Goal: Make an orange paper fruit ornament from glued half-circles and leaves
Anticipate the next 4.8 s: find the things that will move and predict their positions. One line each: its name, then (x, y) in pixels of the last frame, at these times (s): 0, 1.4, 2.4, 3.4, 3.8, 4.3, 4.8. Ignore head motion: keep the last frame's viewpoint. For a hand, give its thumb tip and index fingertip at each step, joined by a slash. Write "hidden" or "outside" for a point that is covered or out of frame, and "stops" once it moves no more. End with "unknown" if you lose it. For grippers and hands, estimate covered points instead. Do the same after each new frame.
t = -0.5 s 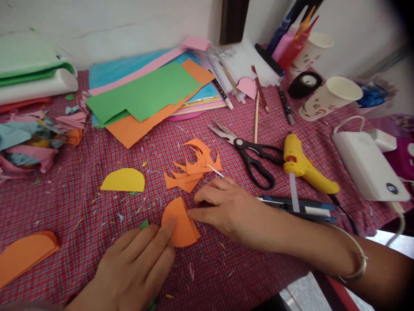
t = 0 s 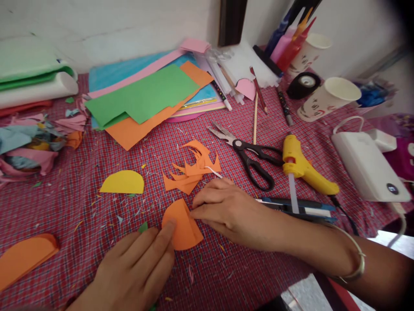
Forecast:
left hand: (161, 255)/(171, 254) (154, 263)/(176, 255) (154, 263)/(175, 252) (167, 269)/(180, 252) (173, 262)/(188, 245) (179, 267)/(190, 253) (178, 264)/(189, 261)
right hand: (197, 217)/(194, 225) (192, 218)/(193, 219) (199, 222)/(199, 221) (199, 222)/(199, 221) (198, 223)/(199, 221) (200, 221)/(199, 222) (207, 230)/(188, 238)

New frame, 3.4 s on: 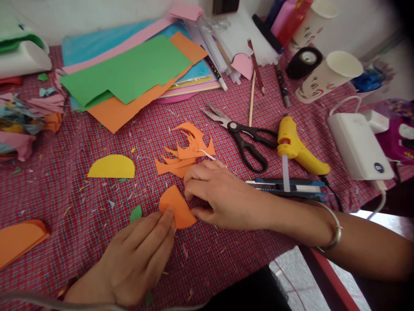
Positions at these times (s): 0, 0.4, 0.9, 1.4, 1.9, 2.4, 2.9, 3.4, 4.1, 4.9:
orange paper half-circle: (177, 207) (176, 206) (176, 206) (174, 208) (174, 207) (173, 207) (90, 253) (199, 258) stops
yellow hot glue gun: (296, 148) (296, 148) (296, 148) (296, 148) (296, 148) (296, 148) (296, 148) (296, 148) (297, 142) (225, 185)
left hand: (161, 246)/(174, 232) (166, 240)/(182, 225) (172, 244)/(184, 232) (171, 242)/(183, 239) (173, 238)/(184, 236) (169, 237)/(180, 229) (90, 194)/(138, 199) (204, 287)/(187, 233) (168, 293)/(176, 295) (193, 275)/(202, 255)
right hand: (192, 204)/(192, 202) (192, 204)/(193, 203) (193, 203)/(192, 204) (200, 211)/(182, 219) (193, 211)/(178, 214) (188, 214)/(182, 213) (187, 210)/(176, 207) (191, 257)/(206, 265) (294, 155)/(305, 151) (214, 209)/(218, 204)

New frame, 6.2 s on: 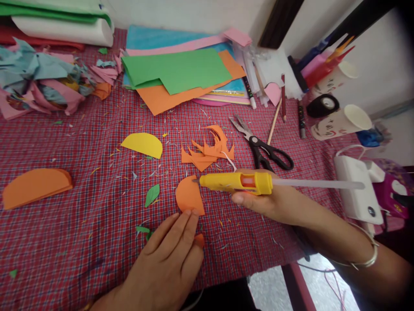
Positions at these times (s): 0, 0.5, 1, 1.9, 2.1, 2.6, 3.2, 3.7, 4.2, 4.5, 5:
yellow hot glue gun: (241, 182) (242, 183) (245, 193) (253, 212) (245, 193) (241, 184) (239, 184) (231, 192) (238, 207) (250, 210) (235, 184)
right hand: (227, 196)/(228, 198) (229, 198)/(231, 199) (232, 209)/(238, 208) (239, 228)/(250, 226) (232, 208)/(235, 207) (228, 200)/(227, 200) (225, 198)/(224, 199) (219, 208)/(217, 206) (224, 224)/(233, 220) (236, 229)/(248, 225) (222, 199)/(218, 199)

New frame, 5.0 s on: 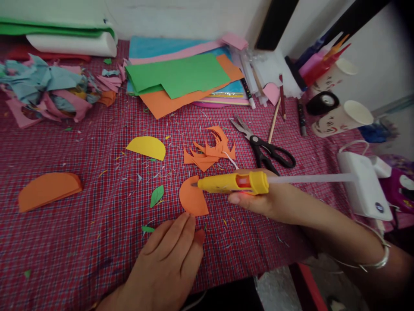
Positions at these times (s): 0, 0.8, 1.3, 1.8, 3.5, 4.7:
orange paper half-circle: (201, 236) (200, 235) (199, 235) hidden (176, 198) hidden
yellow hot glue gun: (237, 182) (244, 185) (257, 216) (327, 167) (307, 166) (307, 166)
left hand: (194, 255)/(201, 238) (195, 249)/(201, 236) (196, 251)/(201, 237) (187, 242)/(195, 238) (148, 229)/(175, 218) unknown
right hand: (225, 198)/(221, 198) (231, 199)/(235, 201) (245, 233)/(257, 228) (306, 184)/(312, 165) (220, 196)/(215, 204) (215, 199)/(206, 201)

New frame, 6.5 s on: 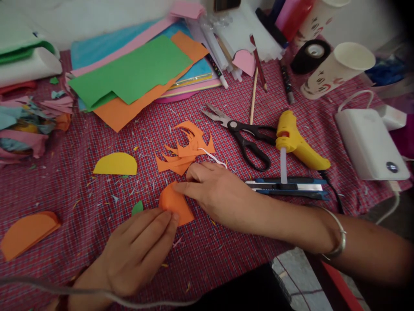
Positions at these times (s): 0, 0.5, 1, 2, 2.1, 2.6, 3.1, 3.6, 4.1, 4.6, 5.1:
yellow hot glue gun: (296, 141) (296, 141) (296, 141) (292, 138) (290, 138) (347, 147) (222, 189) (217, 183) (220, 182) (220, 182) (222, 180)
left hand: (159, 237)/(178, 228) (163, 235)/(181, 225) (168, 238)/(183, 228) (124, 221)/(132, 219) (130, 217)/(138, 213) (124, 219)/(127, 231) (194, 245)/(193, 217) (194, 243)/(194, 218) (192, 239)/(194, 219) stops
right hand: (188, 192)/(174, 190) (188, 192)/(174, 190) (190, 190)/(175, 189) (291, 153)/(299, 127) (289, 152)/(294, 130) (320, 169)/(294, 163) (216, 208)/(210, 198) (212, 201)/(205, 195) (213, 198)/(210, 195) (214, 197)/(213, 195) (215, 197)/(215, 192)

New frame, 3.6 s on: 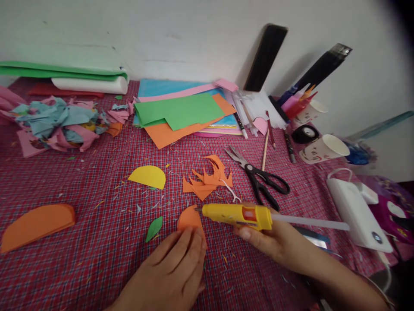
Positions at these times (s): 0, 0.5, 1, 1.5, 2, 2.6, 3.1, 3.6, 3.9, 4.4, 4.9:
yellow hot glue gun: (242, 215) (244, 215) (242, 215) (244, 213) (318, 200) (299, 225) (242, 210) (242, 211) (242, 214) (242, 219) (271, 233)
left hand: (206, 276)/(206, 248) (203, 272)/(206, 249) (202, 271)/(206, 249) (202, 270)/(206, 249) (202, 273)/(206, 250) (196, 264)/(199, 249) (192, 272)/(199, 257) (194, 275)/(200, 259) (209, 282)/(201, 256) (207, 280)/(199, 258) (187, 248)/(200, 245)
right hand: (236, 232)/(226, 224) (237, 229)/(231, 226) (237, 228)/(232, 226) (237, 228)/(234, 224) (295, 216)/(281, 206) (294, 241)/(275, 244) (235, 212)/(238, 239) (230, 218)/(238, 237) (230, 225)/(238, 237) (230, 232)/(230, 229) (276, 248)/(268, 269)

